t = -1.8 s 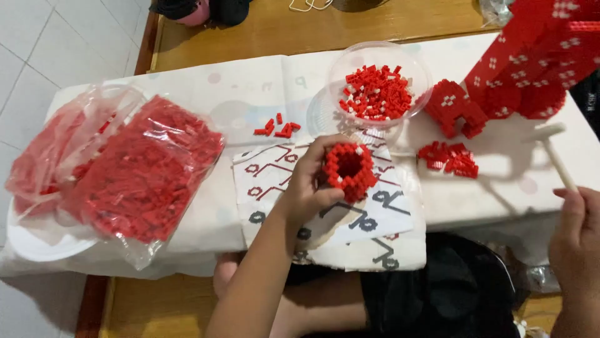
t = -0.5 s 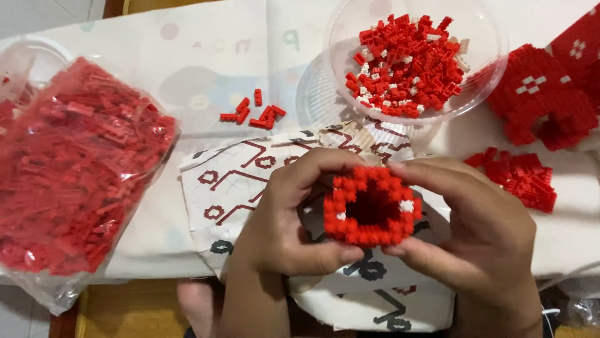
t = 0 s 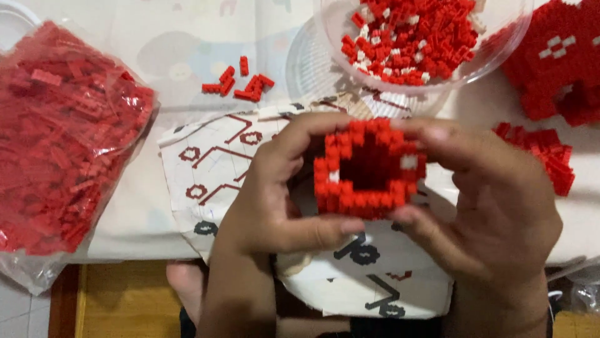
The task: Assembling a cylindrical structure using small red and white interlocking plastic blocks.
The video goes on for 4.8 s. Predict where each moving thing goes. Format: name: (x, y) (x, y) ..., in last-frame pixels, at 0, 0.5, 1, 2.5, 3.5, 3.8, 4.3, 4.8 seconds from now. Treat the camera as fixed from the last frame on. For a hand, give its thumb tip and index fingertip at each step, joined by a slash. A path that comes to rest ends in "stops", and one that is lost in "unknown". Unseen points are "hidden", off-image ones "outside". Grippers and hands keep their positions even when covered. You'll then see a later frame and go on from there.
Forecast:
hollow red block cylinder: (368, 169) (363, 160) (362, 204) (356, 201) (374, 220) (373, 214) (371, 219) (323, 168)
left hand: (359, 229)/(363, 130) (353, 213)/(355, 119) (354, 251)/(358, 164) (348, 247)/(351, 159) (358, 272)/(364, 176) (359, 273)/(363, 174) (358, 278)/(362, 179) (321, 228)/(320, 133)
right hand: (397, 216)/(439, 134) (399, 191)/(443, 130) (385, 239)/(441, 131) (368, 230)/(373, 159) (389, 275)/(407, 150) (382, 267)/(395, 158) (381, 272)/(398, 174) (397, 256)/(410, 162)

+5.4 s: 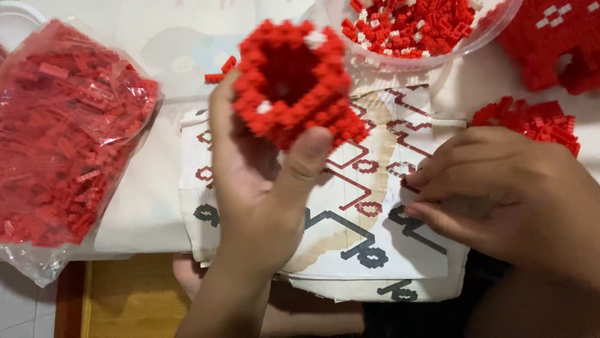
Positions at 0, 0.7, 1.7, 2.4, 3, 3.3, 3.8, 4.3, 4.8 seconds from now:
hollow red block cylinder: (296, 86) (339, 93) (331, 102) (331, 105) (330, 104) (302, 97) (294, 99) (317, 116) (325, 129)
left hand: (325, 134)/(276, 63) (351, 140)/(309, 66) (333, 140)/(312, 74) (337, 139)/(304, 66) (337, 136)/(304, 64) (292, 113)/(271, 70) (282, 125)/(271, 67) (322, 151)/(310, 84) (329, 164)/(323, 96)
right hand: (402, 211)/(415, 204) (398, 212)/(398, 169) (396, 216)/(408, 172) (386, 213)/(382, 197) (387, 222)/(366, 186) (390, 221)/(367, 186) (471, 151)/(464, 144) outside (400, 9)/(385, 5)

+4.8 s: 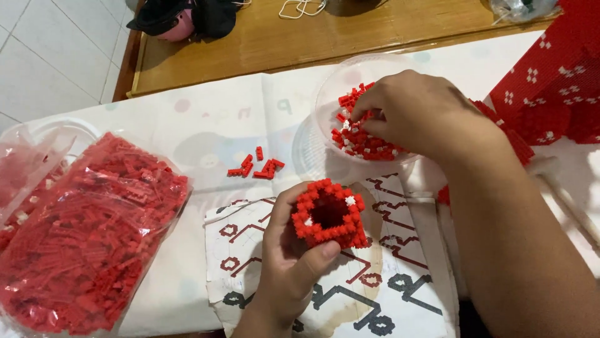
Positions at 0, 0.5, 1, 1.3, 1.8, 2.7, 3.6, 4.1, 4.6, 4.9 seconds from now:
hollow red block cylinder: (329, 216) (329, 215) (329, 215) (330, 214) (331, 215) (330, 214) (329, 214) (336, 216) (342, 216) (345, 212)
left hand: (335, 244)/(324, 189) (333, 243)/(320, 189) (334, 245)/(321, 189) (334, 244)/(320, 187) (334, 243)/(321, 188) (334, 245)/(321, 188) (333, 244)/(321, 187) (342, 247)/(326, 190) (347, 252)/(326, 189) (351, 250)/(331, 189)
right hand: (371, 123)/(360, 118) (380, 113)/(373, 121) (383, 109)/(378, 122) (378, 120)/(368, 128) (376, 113)/(356, 115) (358, 118)/(354, 120) (357, 118)/(348, 121) (360, 117)/(357, 123) (367, 112)/(367, 115) (373, 105)/(356, 98)

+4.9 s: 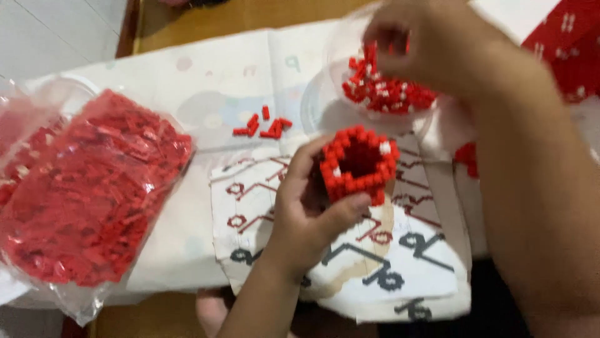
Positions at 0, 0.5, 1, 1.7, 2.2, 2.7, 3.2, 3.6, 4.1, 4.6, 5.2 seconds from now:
hollow red block cylinder: (359, 165) (351, 156) (342, 146) (333, 141) (339, 143) (351, 146) (351, 153) (364, 165) (344, 150) (344, 149) (339, 149)
tiny red block: hidden (412, 190) (410, 194) (412, 200) stops
left hand: (366, 202)/(344, 143) (360, 186)/(333, 130) (351, 177)/(318, 126) (341, 172)/(304, 123) (345, 173)/(311, 124) (355, 181)/(326, 123) (359, 185)/(330, 131) (356, 203)/(344, 136) (336, 179)/(316, 127) (335, 178)/(306, 121) (333, 181)/(303, 124)
right hand: (391, 57)/(372, 50) (408, 202)/(413, 191) (404, 207)/(407, 192) (405, 209)/(412, 201) (404, 206)/(406, 195) (404, 205)/(409, 199) (408, 209)/(409, 201) (408, 210)/(411, 202) (409, 210)/(407, 199) (403, 204)/(409, 199) (405, 204)/(404, 196)

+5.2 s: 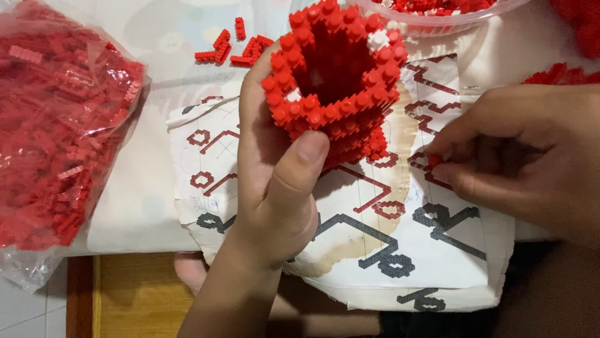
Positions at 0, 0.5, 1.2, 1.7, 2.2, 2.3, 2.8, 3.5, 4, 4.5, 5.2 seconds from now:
hollow red block cylinder: (336, 83) (378, 105) (405, 129) (409, 127) (392, 113) (387, 113) (341, 107) (337, 95) (332, 102) (293, 87) (299, 100)
tiny red block: (435, 161) (435, 160) (438, 184) (413, 173) (385, 161) (379, 159) hidden hidden hidden hidden hidden
left hand: (318, 137)/(284, 43) (355, 165)/(340, 53) (387, 194)/(377, 75) (395, 196)/(379, 74) (372, 184)/(368, 67) (357, 190)/(361, 66) (316, 159)/(329, 63) (301, 143)/(310, 49) (284, 173)/(312, 57) (225, 121)/(290, 48) (265, 110)/(277, 57)
right hand: (430, 168)/(429, 157) (432, 171)/(434, 158) (449, 198)/(458, 170) unknown

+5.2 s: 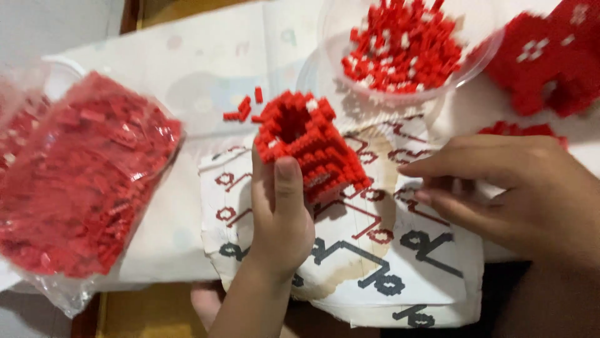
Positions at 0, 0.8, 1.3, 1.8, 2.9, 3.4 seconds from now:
hollow red block cylinder: (307, 148) (321, 156) (323, 150) (351, 156) (341, 151) (381, 186)
tiny white block: hidden hidden hidden (426, 186) (409, 192) (407, 220)
left hand: (285, 157)/(290, 117) (316, 169)/(310, 120) (334, 184)/(320, 124) (358, 200)/(331, 124) (335, 183)/(328, 122) (379, 233)/(365, 143)
right hand: (424, 197)/(407, 169) (362, 54)/(353, 60) (372, 42)/(370, 44) (431, 196)/(435, 185) (416, 202)/(421, 194) (406, 225)/(416, 202)

